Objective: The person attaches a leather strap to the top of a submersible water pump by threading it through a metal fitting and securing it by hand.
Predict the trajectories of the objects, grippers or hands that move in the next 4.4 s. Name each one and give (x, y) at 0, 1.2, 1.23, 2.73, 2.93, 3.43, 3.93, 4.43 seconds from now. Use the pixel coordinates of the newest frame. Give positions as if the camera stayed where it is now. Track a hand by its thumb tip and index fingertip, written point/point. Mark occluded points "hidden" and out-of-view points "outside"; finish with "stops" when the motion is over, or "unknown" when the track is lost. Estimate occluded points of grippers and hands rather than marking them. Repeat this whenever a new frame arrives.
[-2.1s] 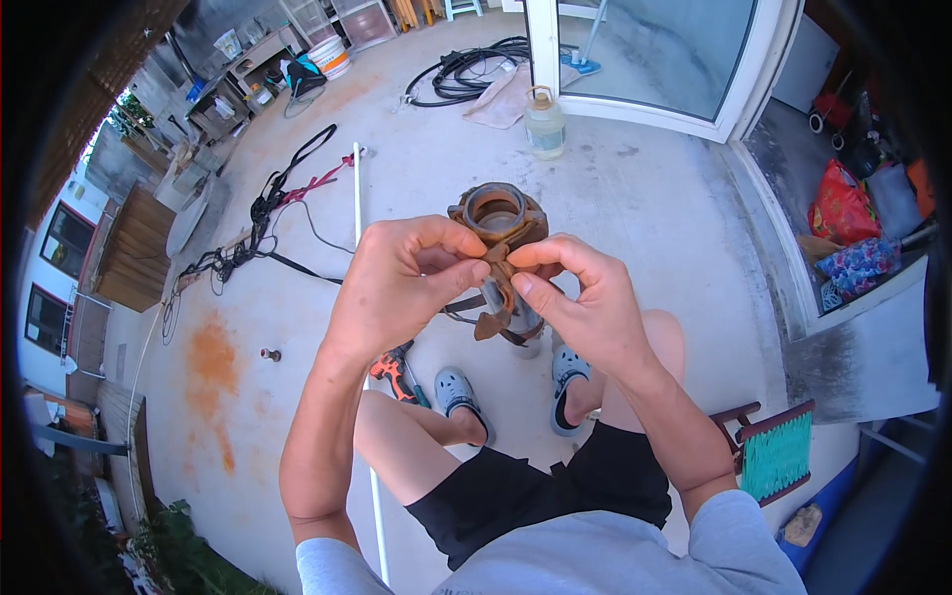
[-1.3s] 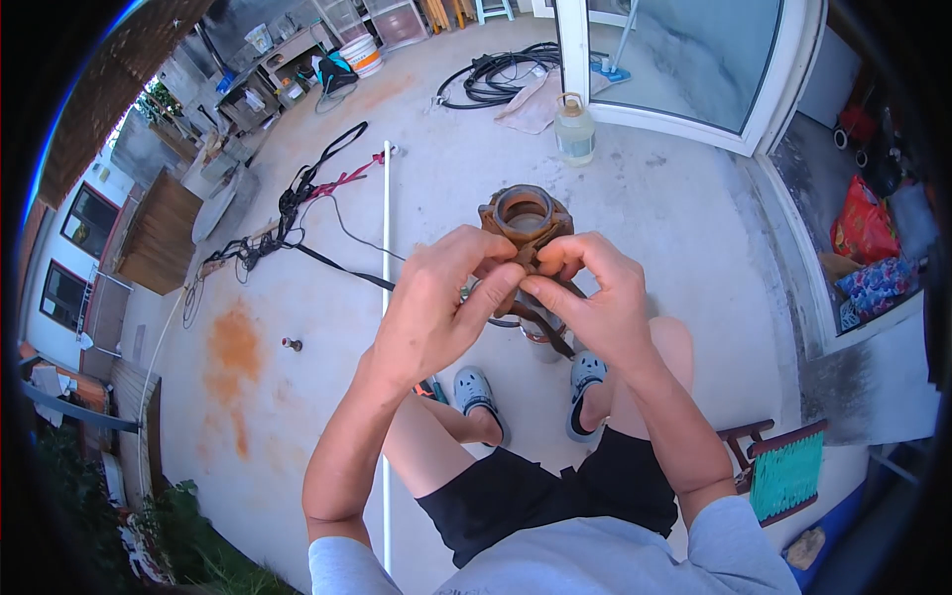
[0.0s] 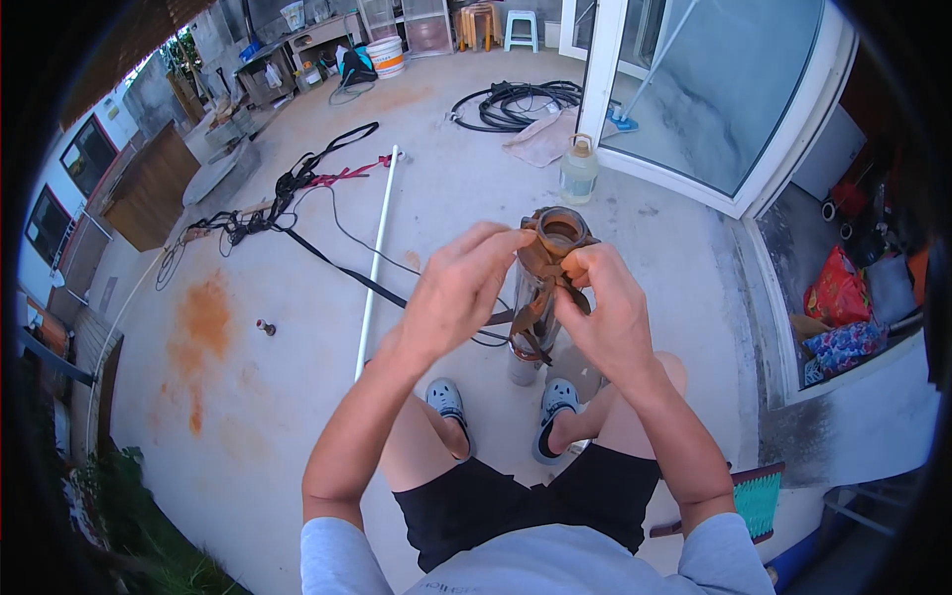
steel submersible water pump: (541, 290) (538, 315) (538, 315) (493, 319) (493, 318) (499, 315) (497, 319) (495, 328)
brown leather strap: (541, 295) (572, 320) (572, 319) (584, 308) (588, 312) (599, 306) (609, 282) (604, 278)
left hand: (507, 264)/(531, 236) (574, 254)/(574, 250) (574, 254)/(574, 250) (583, 266)/(568, 256) (585, 266)/(570, 255) (586, 264)/(573, 252) (580, 260)/(567, 247) (573, 263)/(566, 246)
right hand: (562, 293)/(570, 267) (620, 275)/(595, 272) (619, 275)/(593, 272) (600, 263)/(578, 250) (606, 253)/(575, 244) (620, 257)/(585, 244) (618, 262)/(590, 234) (622, 240)/(586, 242)

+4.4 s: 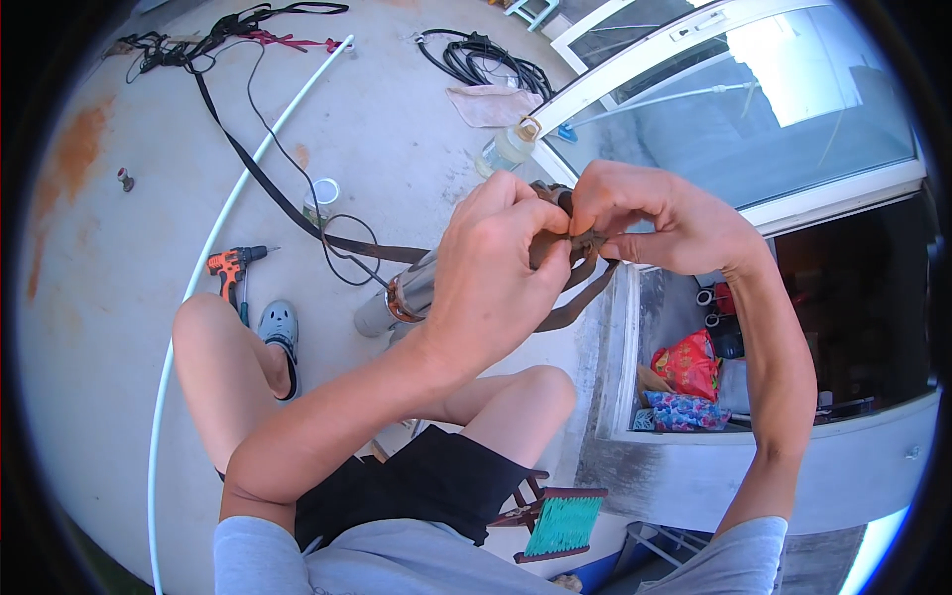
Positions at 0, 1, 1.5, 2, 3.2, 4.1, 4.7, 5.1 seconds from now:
steel submersible water pump: (422, 283) (505, 267) (506, 275) (471, 284) (541, 237) (541, 223) (541, 226) (531, 227)
brown leather strap: (580, 283) (558, 271) (563, 275) (561, 273) (561, 277) (546, 285) (529, 267) (510, 249)
left hand: (552, 251)/(555, 230) (518, 231)/(548, 188) (533, 241)/(559, 211) (538, 247)/(560, 216) (545, 259)/(560, 221) (525, 262)/(567, 232) (523, 263)/(548, 239) (494, 252)/(513, 231)
right hand: (613, 254)/(584, 238) (585, 241)/(580, 204) (598, 258)/(587, 238) (561, 246)/(580, 222) (578, 248)/(587, 224) (562, 286)/(574, 261) (513, 286)/(529, 281) (493, 270)/(504, 274)

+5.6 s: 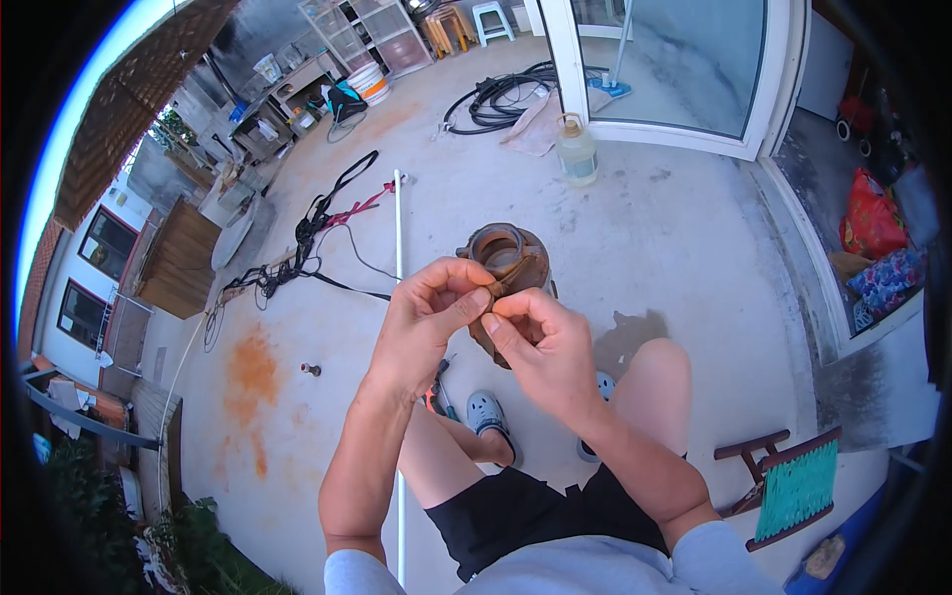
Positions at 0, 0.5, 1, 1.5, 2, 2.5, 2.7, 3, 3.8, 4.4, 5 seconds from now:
steel submersible water pump: (513, 268) (511, 318) (512, 315) (513, 313) (499, 275) (505, 286) (507, 282) (529, 312) (519, 310) (516, 314) (503, 321)
brown leather strap: (492, 300) (490, 303) (490, 302) (495, 310) (486, 306) (490, 303) (488, 317) (504, 321) (464, 331) (465, 349) (455, 359)
flat metal blade: (630, 394) (630, 394) (630, 394) (630, 394) (630, 394) (630, 394) (630, 394) (630, 394) (630, 394) (628, 408) (618, 417)
left hand: (485, 296)/(485, 281) (479, 310)/(483, 276) (482, 319)/(483, 287) (484, 318)/(483, 302) (471, 309)/(466, 275) (490, 316)/(481, 281) (475, 316)/(476, 285) (478, 311)/(489, 284) (415, 298)/(421, 267) (407, 324)/(417, 291) (397, 340)/(415, 304)
right hand: (492, 317)/(495, 316) (515, 291)/(508, 270) (508, 286)/(513, 271) (506, 285)/(510, 269) (511, 300)/(513, 283) (509, 302)/(520, 284) (513, 305)/(520, 291) (522, 309)/(527, 295) (606, 257)/(592, 247) (612, 435)/(638, 433) (620, 444)/(637, 439)

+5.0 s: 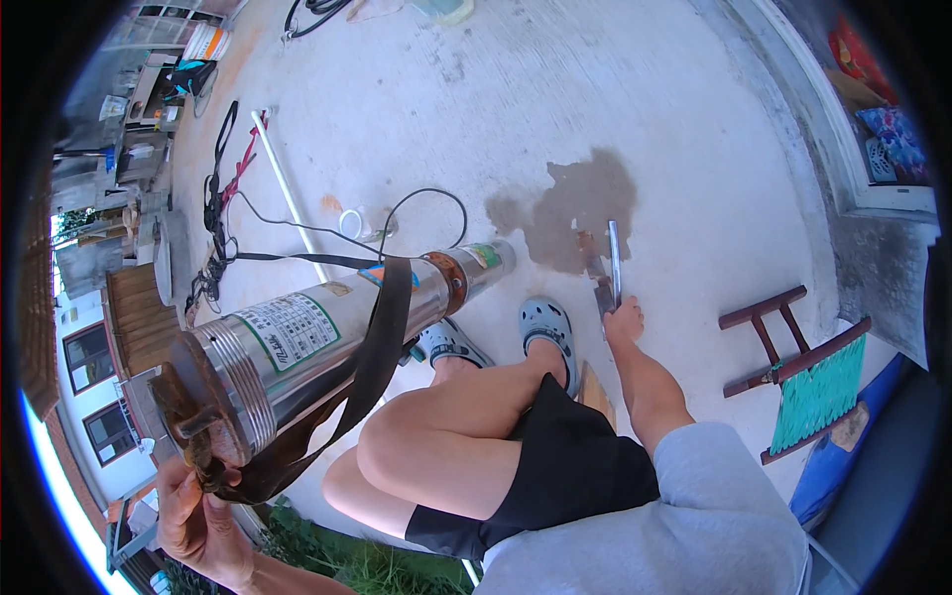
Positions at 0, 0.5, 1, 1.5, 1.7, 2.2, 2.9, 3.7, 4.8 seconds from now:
steel submersible water pump: (342, 327) (347, 332) (312, 356) (299, 410) (294, 415) (294, 419) (270, 407) (274, 421) (415, 220)
brown leather strap: (283, 461) (285, 457) (283, 453) (287, 434) (286, 430) (283, 423) (266, 419) (285, 433) (500, 217)
flat metal blade: (599, 280) (598, 270) (659, 277) hidden hidden hidden hidden hidden (600, 290)
left hand: (218, 493)/(196, 474) (226, 484)/(202, 465) (231, 452)/(208, 436) (247, 420)/(228, 394) (250, 412)/(228, 386) (263, 414)/(232, 387) (272, 419)/(233, 420) (249, 309)/(239, 278) (350, 257)/(357, 224)
right hand: (609, 314)/(628, 304) (615, 313)/(624, 310) (673, 316)/(682, 314) (613, 190)/(601, 177) (362, 465)/(344, 417) (268, 417)/(298, 414) (268, 394)/(286, 421) (274, 441)/(180, 378) (402, 125)/outside

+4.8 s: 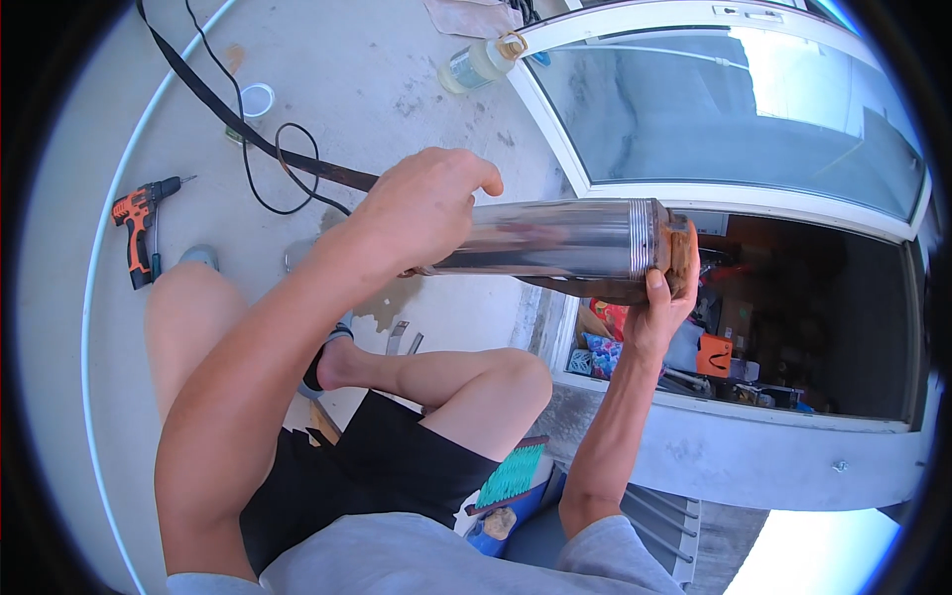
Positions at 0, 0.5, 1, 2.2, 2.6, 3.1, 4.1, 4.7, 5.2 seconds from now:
steel submersible water pump: (543, 241) (547, 243) (536, 244) (520, 240) (515, 230) stops
brown leather strap: (610, 290) (609, 291) (600, 288) (594, 282) stops
left hand: (461, 190)/(485, 184) (451, 193)/(472, 184) (443, 175)/(461, 168) (419, 164)/(436, 154) (409, 159)/(428, 149) (401, 164)/(427, 151) (392, 165)/(418, 153) stops
right hand: (650, 269)/(685, 225) (655, 274)/(682, 233) (659, 271)/(684, 232) (663, 248)/(686, 226) (665, 239)/(688, 215) (660, 236)/(689, 210) (653, 241)/(691, 208) stops

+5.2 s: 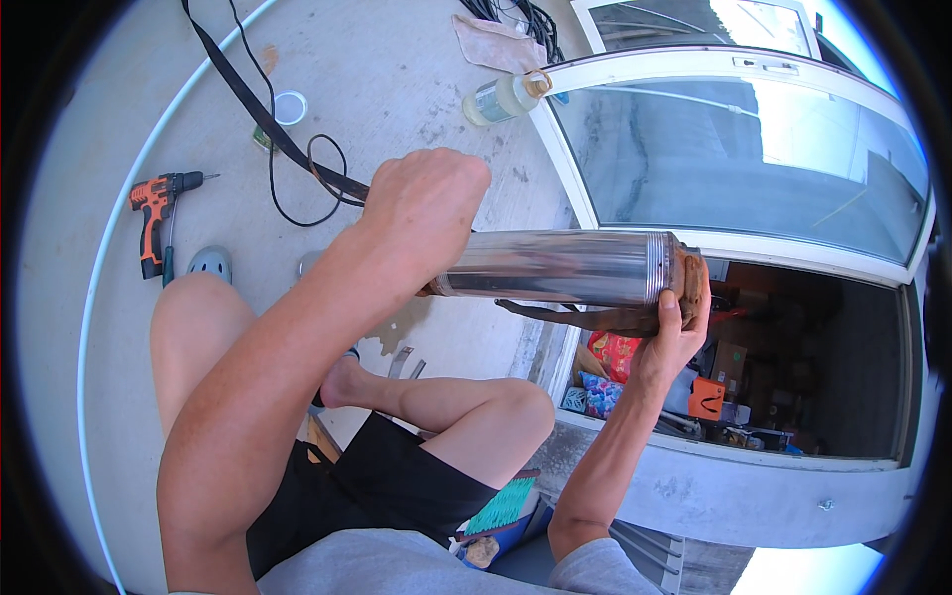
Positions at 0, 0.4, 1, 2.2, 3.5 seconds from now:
steel submersible water pump: (540, 266) (535, 265) (531, 263) (530, 265) (516, 261)
left hand: (433, 202)/(457, 190) (429, 204)/(454, 191) (459, 197)/(460, 201) (435, 191)/(459, 178) (419, 176)/(432, 165)

